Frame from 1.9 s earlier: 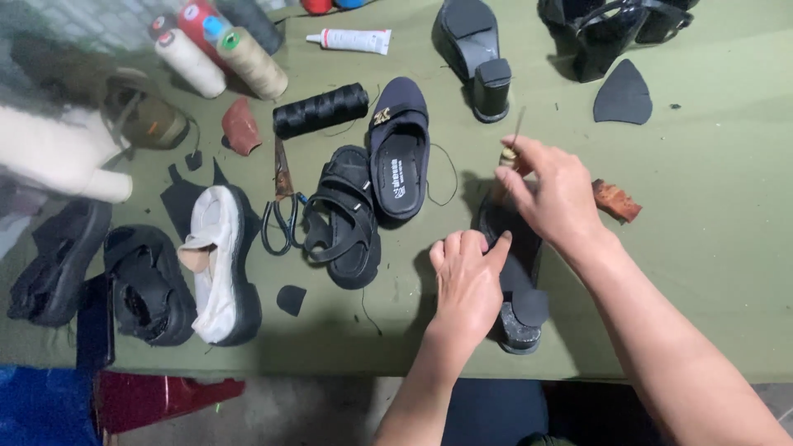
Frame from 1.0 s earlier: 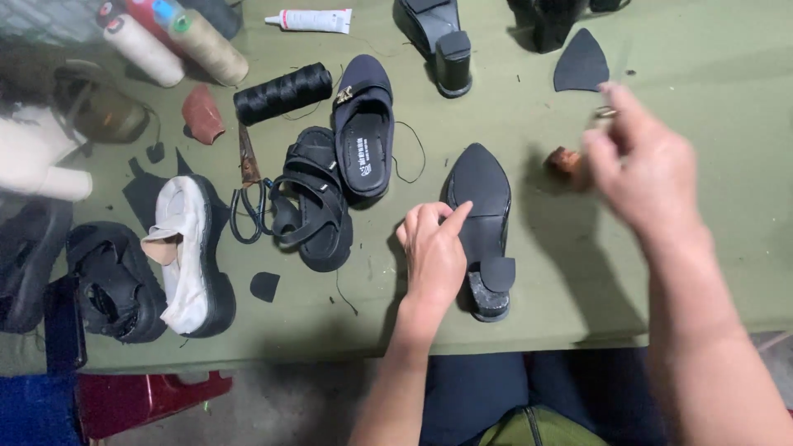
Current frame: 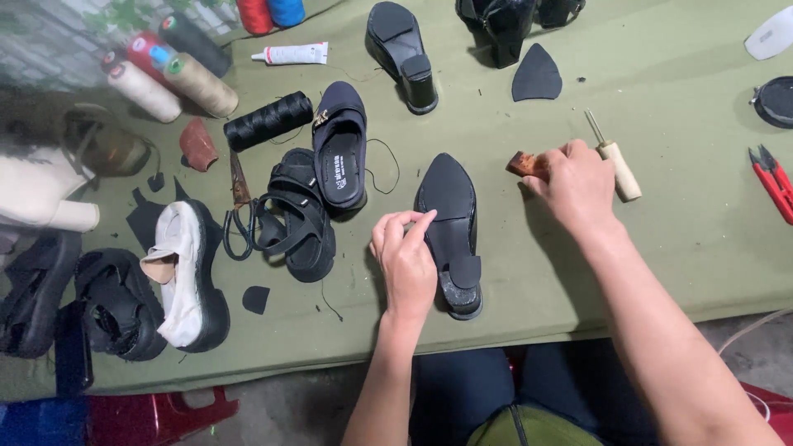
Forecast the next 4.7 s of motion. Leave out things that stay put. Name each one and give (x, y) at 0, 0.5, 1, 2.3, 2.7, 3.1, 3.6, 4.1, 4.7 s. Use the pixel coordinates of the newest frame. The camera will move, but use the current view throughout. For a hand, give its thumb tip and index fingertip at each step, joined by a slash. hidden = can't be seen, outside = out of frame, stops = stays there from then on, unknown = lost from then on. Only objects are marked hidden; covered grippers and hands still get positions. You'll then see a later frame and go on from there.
small reddish-brown sandpaper piece: (528, 165) (564, 266) hidden hidden hidden (429, 184) (409, 168) (419, 159) (396, 190)
left hand: (414, 232)/(435, 216) (427, 222)/(446, 205) (436, 216)/(448, 204) (430, 209)/(445, 202) (398, 228)/(415, 210) (404, 247)/(427, 217) (412, 239)/(430, 226) (409, 245)/(427, 228) (380, 263)/(399, 232)
right hand: (535, 180)/(543, 166) (572, 283)/(568, 277) outside unknown

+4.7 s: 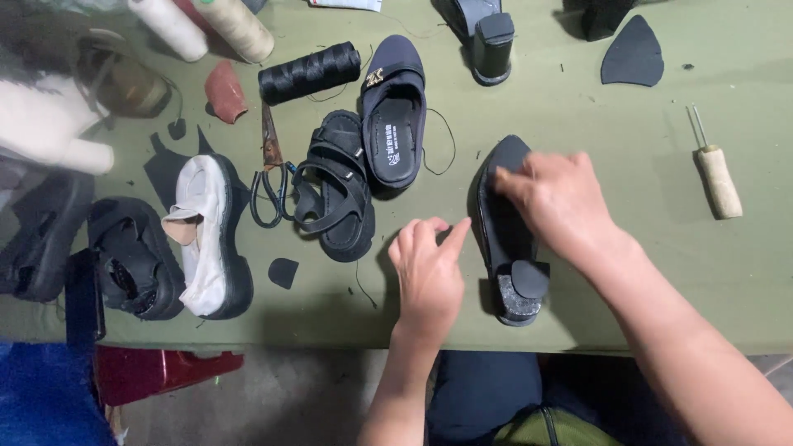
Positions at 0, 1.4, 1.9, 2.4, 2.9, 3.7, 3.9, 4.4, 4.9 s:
small reddish-brown sandpaper piece: (494, 180) (563, 198) (548, 174) (560, 189) (551, 235) (470, 192) (465, 200) (432, 215) (439, 176)
left hand: (438, 252)/(466, 220) (500, 217)/(512, 202) (495, 218)/(509, 208) (487, 224)/(509, 209) (467, 237)/(505, 204) (458, 230)/(459, 199) (458, 232)/(470, 204) (427, 223)/(430, 211) (429, 190)/(428, 180)
right hand: (504, 181)/(498, 182) (575, 209)/(569, 196) (554, 189)/(550, 179) (568, 205)/(564, 199) (565, 243)/(542, 237) (487, 200)/(482, 180) (481, 207)/(481, 188) (477, 198)/(482, 187) (514, 185)/(511, 177)

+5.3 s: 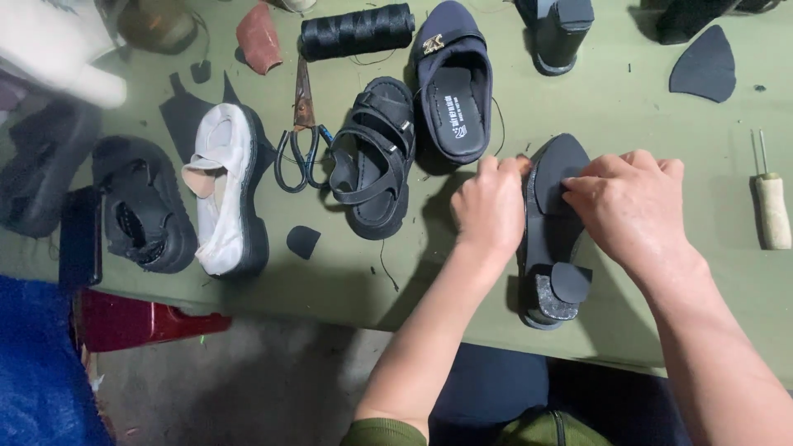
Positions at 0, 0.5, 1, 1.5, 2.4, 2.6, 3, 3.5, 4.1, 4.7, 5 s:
small reddish-brown sandpaper piece: (522, 165) (528, 169) (514, 223) (526, 259) (525, 266) (529, 308) (528, 293) (538, 324) (596, 382) (553, 315) (583, 330)
left hand: (520, 171)/(516, 168) (520, 170)/(531, 173) (505, 223)/(522, 223) (519, 260)/(532, 257) (524, 280)/(531, 271) (521, 316)/(528, 315) (529, 308)/(529, 300) (529, 335)/(533, 329) (590, 395)/(596, 385) (530, 322)/(546, 319) (561, 332)/(574, 328)
right hand: (570, 182)/(566, 187) (572, 195)/(571, 186) (574, 196)/(572, 188) (573, 194)/(571, 187) (573, 193)/(572, 187) (572, 195)/(571, 188) (575, 194)/(571, 187) (576, 196)/(569, 192) (577, 198)/(568, 193) (576, 197)/(567, 191) (587, 201)/(583, 198)

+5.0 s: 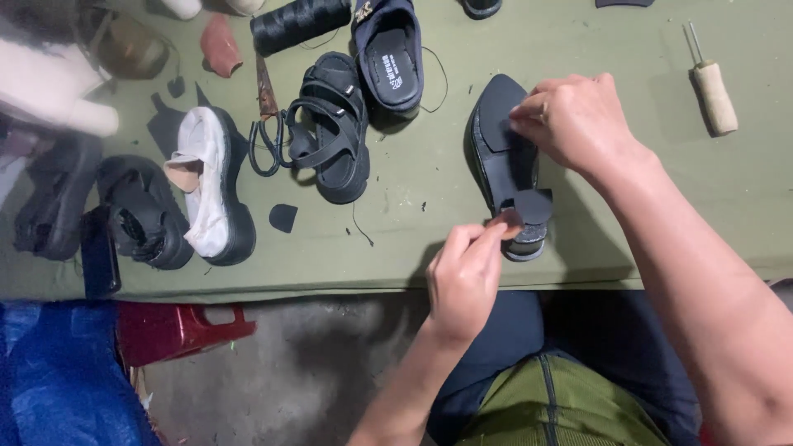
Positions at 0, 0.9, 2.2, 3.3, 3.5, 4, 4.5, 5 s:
small reddish-brown sandpaper piece: (509, 223) (490, 208) (515, 206) (499, 199) (529, 205) (536, 144) (547, 149) (466, 175)
black rubber heel cap: (533, 206) (535, 208) (528, 222) stops
left hand: (491, 230)/(500, 222) (470, 222)/(478, 210) (509, 192)/(498, 231) (505, 194)/(487, 216) (528, 201)/(507, 218) (516, 137)/(510, 163) (535, 145)/(523, 162) (464, 171)/(458, 185)
right hand: (517, 119)/(515, 118) (538, 224)/(532, 185) (543, 236)/(542, 197) (540, 236)/(553, 170) stops

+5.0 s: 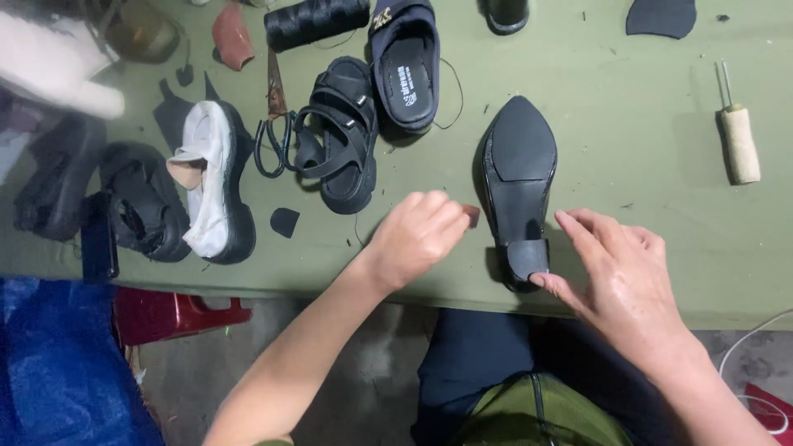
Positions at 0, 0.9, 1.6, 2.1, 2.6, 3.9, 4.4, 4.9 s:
small reddish-brown sandpaper piece: (470, 214) (487, 190) (475, 185) (500, 184) (503, 185) (531, 217) (564, 227) (610, 162)
left hand: (468, 211)/(460, 224) (486, 191)/(491, 190) (467, 187)/(476, 186) (488, 181)/(492, 187) (490, 191)/(495, 188) (514, 218)/(524, 202) (545, 234)/(553, 226) (491, 212)/(498, 190)
right hand: (537, 280)/(560, 215) (540, 277)/(556, 217) (547, 272)/(563, 212) (565, 276)/(582, 216) (564, 280)/(579, 219) (563, 251)/(564, 220) (579, 235)/(580, 224) (614, 176)/(619, 168)

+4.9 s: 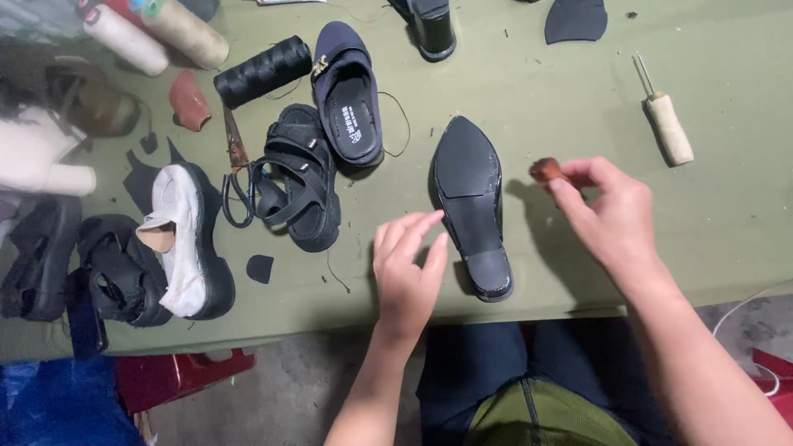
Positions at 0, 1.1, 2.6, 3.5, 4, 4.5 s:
small reddish-brown sandpaper piece: (546, 171) (517, 185) (502, 223) (510, 239) (512, 285) (497, 306)
left hand: (440, 236)/(441, 215) (446, 211)/(463, 188) (441, 213)/(462, 189) (428, 216)/(460, 187) stops
right hand: (552, 183)/(556, 175) (526, 192)/(517, 183) (517, 225)/(509, 224) (522, 246)/(515, 234) (519, 294)/(513, 285) (513, 308)/(502, 305)

